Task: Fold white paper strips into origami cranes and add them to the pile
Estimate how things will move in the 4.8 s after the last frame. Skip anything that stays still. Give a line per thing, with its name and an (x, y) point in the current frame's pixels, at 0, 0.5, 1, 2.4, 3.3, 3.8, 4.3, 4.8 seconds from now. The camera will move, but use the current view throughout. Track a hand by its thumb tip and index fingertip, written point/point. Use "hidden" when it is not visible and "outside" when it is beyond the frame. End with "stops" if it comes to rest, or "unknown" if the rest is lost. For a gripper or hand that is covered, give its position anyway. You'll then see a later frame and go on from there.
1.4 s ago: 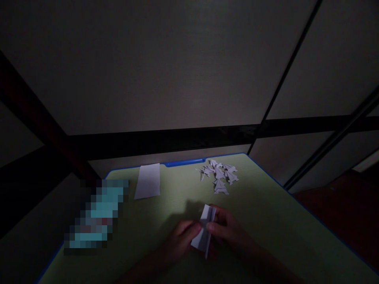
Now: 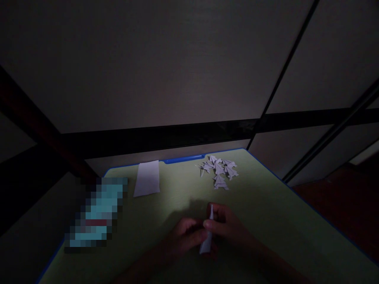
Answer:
white paper strip: (208, 231) (208, 232) (206, 222) (206, 221) (204, 213) (205, 214) (199, 213) (201, 225)
left hand: (205, 231)/(205, 229) (206, 231)/(211, 235) (198, 219)/(200, 222) (200, 216)/(197, 227) (193, 208)/(194, 215) (194, 210)/(190, 219) (192, 210)/(181, 217) (180, 194)/(175, 201)
right hand: (203, 224)/(210, 225) (205, 226)/(206, 227) (211, 224)/(208, 210) (211, 206)/(216, 216) (214, 205)/(217, 200) (214, 205)/(218, 202) (212, 216)/(211, 204) (212, 224)/(218, 226)

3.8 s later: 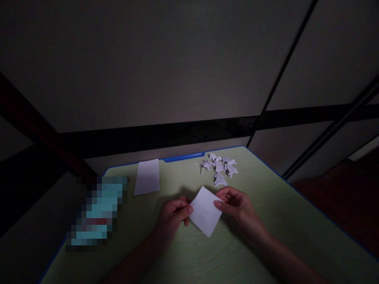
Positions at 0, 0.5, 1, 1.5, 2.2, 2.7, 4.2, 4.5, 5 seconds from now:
white paper strip: (205, 211) (200, 210) (202, 222) (200, 209) (199, 215) (198, 199) (201, 209) (201, 208) (197, 202)
left hand: (194, 208)/(191, 216) (193, 208)/(182, 214) (180, 192)/(175, 199) (191, 201)/(192, 203) (193, 202)/(194, 207) (196, 209)/(193, 195) (193, 202)/(193, 212) (192, 202)/(192, 215) (187, 198)/(188, 211)
right hand: (215, 203)/(218, 199) (212, 213)/(212, 202) (213, 221)/(219, 223) (210, 217)/(215, 219) (209, 216)/(205, 207) (206, 210)/(214, 212) (208, 204)/(202, 206) (210, 204)/(210, 214) (213, 200)/(219, 207)

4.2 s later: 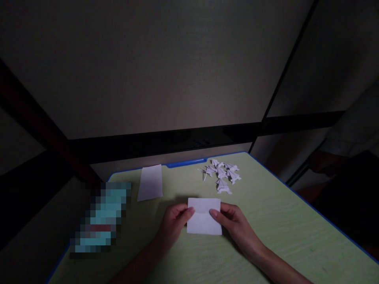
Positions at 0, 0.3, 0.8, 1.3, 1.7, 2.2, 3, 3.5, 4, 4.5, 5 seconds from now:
white paper strip: (204, 216) (204, 216) (200, 209) (199, 208) (202, 214) (202, 205) (202, 215) (205, 216) (203, 210) (208, 230) (212, 241)
left hand: (197, 209)/(196, 219) (195, 209)/(195, 222) (191, 204)/(192, 218) (190, 203)/(190, 215) (189, 208)/(192, 197) (196, 215)/(197, 216) (200, 212)/(195, 214) (205, 219)/(200, 216) (201, 213)/(198, 218) (215, 239)/(209, 250) (219, 241)/(214, 256)
right hand: (212, 211)/(205, 214) (213, 212)/(213, 222) (216, 207)/(222, 214) (212, 222)/(205, 208) (210, 222)/(205, 208) (211, 217)/(208, 214) (208, 215)/(214, 204) (204, 218)/(211, 217) (204, 218)/(206, 225) (207, 223)/(208, 238) (210, 225)/(215, 234)

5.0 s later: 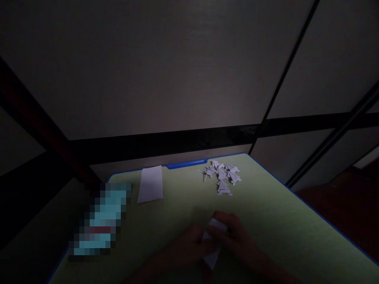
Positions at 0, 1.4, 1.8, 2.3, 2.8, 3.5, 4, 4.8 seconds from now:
white paper strip: (213, 243) (227, 207) (210, 231) (209, 223) (206, 220) (205, 219) (204, 221) (212, 208)
left hand: (220, 243)/(215, 258) (200, 215)/(203, 224) (208, 220)/(207, 234) (205, 217)/(203, 228) (210, 236)/(205, 227) (211, 234)/(205, 224) (210, 233)/(205, 210) (193, 209)/(195, 209)
right hand: (211, 227)/(216, 236) (229, 195)/(233, 210) (218, 208)/(221, 226) (206, 232)/(209, 239) (219, 227)/(223, 232) (214, 216)/(223, 232) (216, 219)/(225, 235) (224, 207)/(229, 223)

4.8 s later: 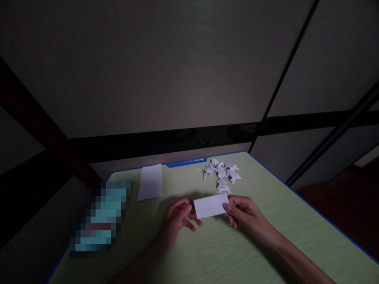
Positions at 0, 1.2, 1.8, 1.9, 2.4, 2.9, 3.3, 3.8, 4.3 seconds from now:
white paper strip: (211, 206) (207, 215) (211, 218) (210, 219) (209, 224) (215, 218) (216, 220) (208, 229) (202, 231)
left hand: (193, 207)/(195, 207) (201, 211)/(201, 213) (202, 212)/(200, 223) (203, 216)/(202, 224) (208, 225)/(213, 224) (202, 222)/(208, 226) (200, 220)/(204, 222) (204, 218)/(201, 231) (200, 215)/(193, 228)
right hand: (224, 205)/(229, 220) (216, 210)/(215, 212) (219, 205)/(221, 218) (219, 205)/(220, 219) (217, 221)/(215, 230) (227, 208)/(229, 224) (230, 211)/(231, 222) (212, 217)/(213, 230) (224, 214)/(232, 229)

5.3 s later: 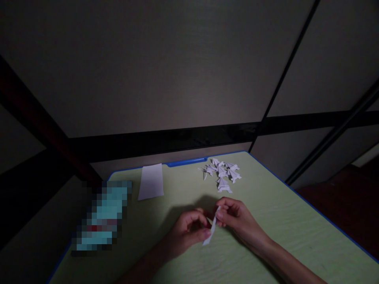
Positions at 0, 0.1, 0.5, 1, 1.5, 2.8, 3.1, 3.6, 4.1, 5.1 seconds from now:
white paper strip: (212, 226) (212, 228) (212, 231) (205, 216) (199, 216) (201, 218) (201, 223) (192, 221) (190, 222) (199, 238)
left hand: (212, 232)/(208, 234) (213, 234)/(208, 236) (212, 228)/(208, 228) (201, 210)/(199, 205) (199, 208)/(195, 204) (204, 214)/(199, 204) (201, 212)/(196, 201) (180, 192)/(183, 195) (179, 192)/(181, 196) (192, 200)/(194, 204)
right hand: (215, 214)/(216, 214) (214, 217)/(216, 213) (215, 219)/(213, 208) (217, 215)/(212, 198) (212, 218)/(216, 211) (212, 234)/(204, 212) (212, 236)/(203, 217) (214, 245)/(198, 236) (207, 248)/(194, 239) (209, 217)/(205, 215)

